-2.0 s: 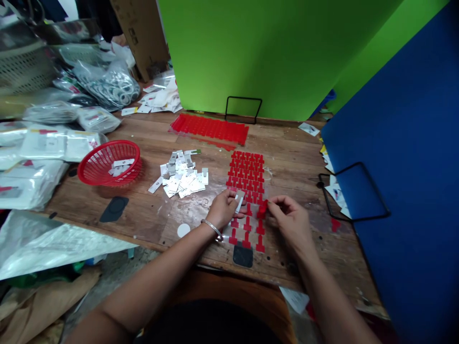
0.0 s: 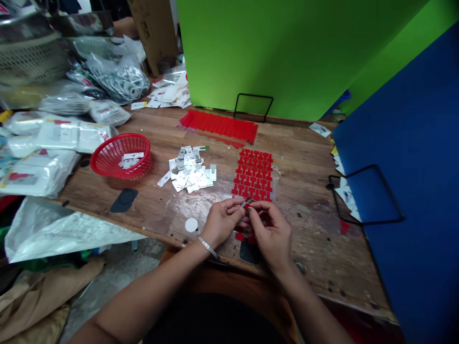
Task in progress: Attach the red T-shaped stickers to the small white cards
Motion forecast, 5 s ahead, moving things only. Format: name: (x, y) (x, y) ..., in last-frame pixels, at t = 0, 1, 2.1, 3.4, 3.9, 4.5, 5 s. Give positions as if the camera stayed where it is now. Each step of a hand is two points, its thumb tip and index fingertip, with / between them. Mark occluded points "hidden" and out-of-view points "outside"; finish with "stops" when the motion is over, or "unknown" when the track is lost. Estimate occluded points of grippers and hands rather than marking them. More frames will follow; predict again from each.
clear sheet of red T-shaped stickers: (252, 190) (252, 190) (252, 190) (252, 190) (249, 202) stops
small white card: hidden hidden hidden (223, 212) (221, 217) (227, 185) (230, 183)
left hand: (254, 210)/(250, 204) (255, 215)/(252, 207) (188, 184)/(190, 180) (226, 217)/(227, 216) (228, 211)/(223, 215) (231, 187)/(229, 188) (233, 185)/(232, 186)
right hand: (252, 210)/(252, 207) (253, 205)/(263, 196) (214, 180)/(213, 167) (258, 233)/(256, 220) (252, 207)/(248, 208) (242, 194)/(239, 195) (248, 194)/(247, 197)

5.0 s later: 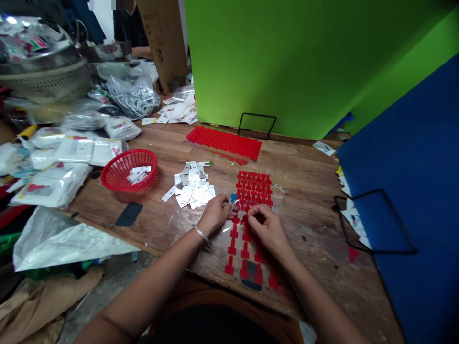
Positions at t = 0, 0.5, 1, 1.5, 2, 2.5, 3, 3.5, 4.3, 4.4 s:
small white card: (232, 202) (241, 217) (242, 220) (241, 220) (243, 219) (245, 223) (243, 226) (242, 228) hidden hidden
left hand: (236, 203)/(235, 205) (250, 227)/(245, 214) (252, 231)/(249, 217) (252, 233)/(250, 218) (249, 226)/(248, 217) (251, 229)/(250, 219) (251, 233)/(251, 222) (251, 235)/(248, 231) (209, 216)/(213, 210) (228, 230)/(233, 225)
right hand: (251, 214)/(250, 217) (247, 220)/(255, 219) (245, 222)/(253, 221) (246, 224)/(253, 222) (250, 223)/(250, 224) (254, 220)/(254, 221) (250, 223)/(260, 213) (248, 224)/(246, 230) (262, 213)/(263, 211) (267, 212)/(267, 212)

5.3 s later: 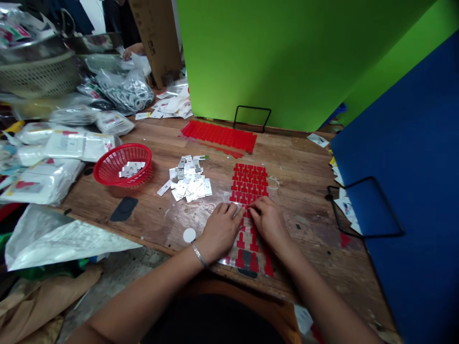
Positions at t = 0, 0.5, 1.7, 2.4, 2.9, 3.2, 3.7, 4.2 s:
small white card: hidden hidden (213, 201) (228, 217) (236, 216) stops
red T-shaped sticker: hidden (264, 206) (257, 227) (244, 223) (241, 218) (241, 218) stops
left hand: (242, 222)/(246, 210) (234, 213)/(235, 204) (218, 199)/(219, 201) (234, 221)/(230, 212) (238, 227)/(238, 212) (240, 226)/(240, 213) (242, 226)/(241, 212) (240, 220)/(238, 213)
right hand: (251, 208)/(247, 211) (262, 208)/(268, 206) (261, 228)/(262, 226) (245, 219)/(252, 217) (239, 219)/(245, 218) (238, 219)/(245, 218) (238, 219)/(244, 218) (240, 221)/(241, 219)

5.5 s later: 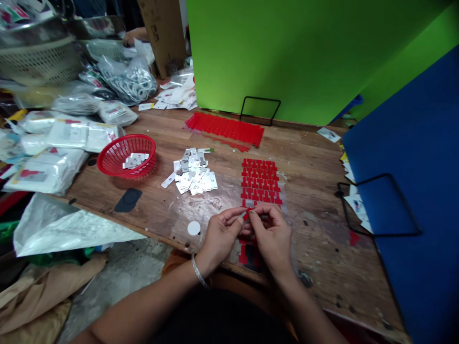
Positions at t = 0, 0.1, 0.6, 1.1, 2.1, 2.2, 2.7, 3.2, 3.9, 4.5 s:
small white card: (244, 213) (244, 213) (244, 217) (169, 169) hidden hidden hidden hidden hidden hidden
small white card: hidden hidden hidden hidden (213, 191) (231, 210) (242, 220) (226, 210) (230, 202) (246, 207)
red T-shaped sticker: (248, 212) (248, 213) (247, 215) (174, 168) hidden hidden hidden hidden hidden hidden
left hand: (250, 217)/(248, 209) (250, 218)/(247, 209) (252, 219)/(248, 211) (174, 173)/(174, 169) (210, 197)/(209, 195) (224, 210)/(221, 205) (248, 218)/(250, 224) (225, 211)/(228, 211) (231, 204)/(230, 206) (249, 206)/(245, 208)
right hand: (250, 211)/(254, 214) (250, 211)/(254, 213) (250, 211)/(250, 213) (253, 210)/(243, 213) (252, 220)/(251, 212) (249, 221)/(251, 207) (253, 235)/(246, 225) (252, 235)/(243, 224) (279, 226)/(272, 223) (274, 208)/(274, 209)

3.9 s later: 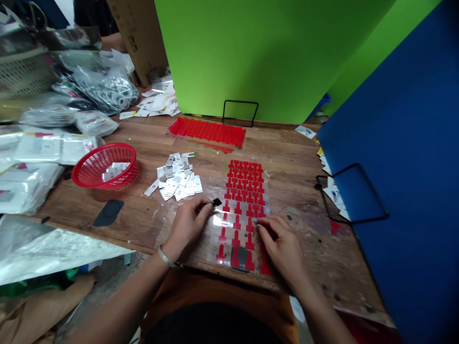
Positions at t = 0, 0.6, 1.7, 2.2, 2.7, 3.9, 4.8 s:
clear sheet of red T-shaped stickers: (242, 209) (243, 210) (238, 212) (234, 212) stops
small white card: (214, 204) (230, 208) (224, 205) (220, 204) stops
left hand: (214, 206)/(214, 208) (233, 206)/(230, 209) (226, 203)/(224, 204) (224, 198)/(219, 201) stops
right hand: (263, 223)/(257, 221) (259, 206)/(259, 207) (264, 252)/(258, 235) (257, 246)/(252, 232) (257, 281)/(246, 265) (265, 246)/(258, 230) (248, 208)/(246, 210)

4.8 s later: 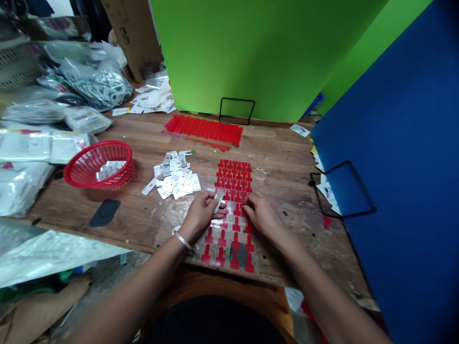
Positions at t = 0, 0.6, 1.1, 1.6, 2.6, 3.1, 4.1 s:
small white card: (219, 202) (223, 198) (229, 204) (237, 213) (236, 216) stops
left hand: (222, 198)/(218, 200) (228, 198)/(223, 198) (233, 204)/(230, 203) (241, 223)/(241, 211) (243, 225)/(241, 214) stops
right hand: (246, 205)/(244, 207) (246, 206)/(241, 211) (255, 207)/(255, 211) (245, 213)/(250, 211) (241, 218)/(244, 214) stops

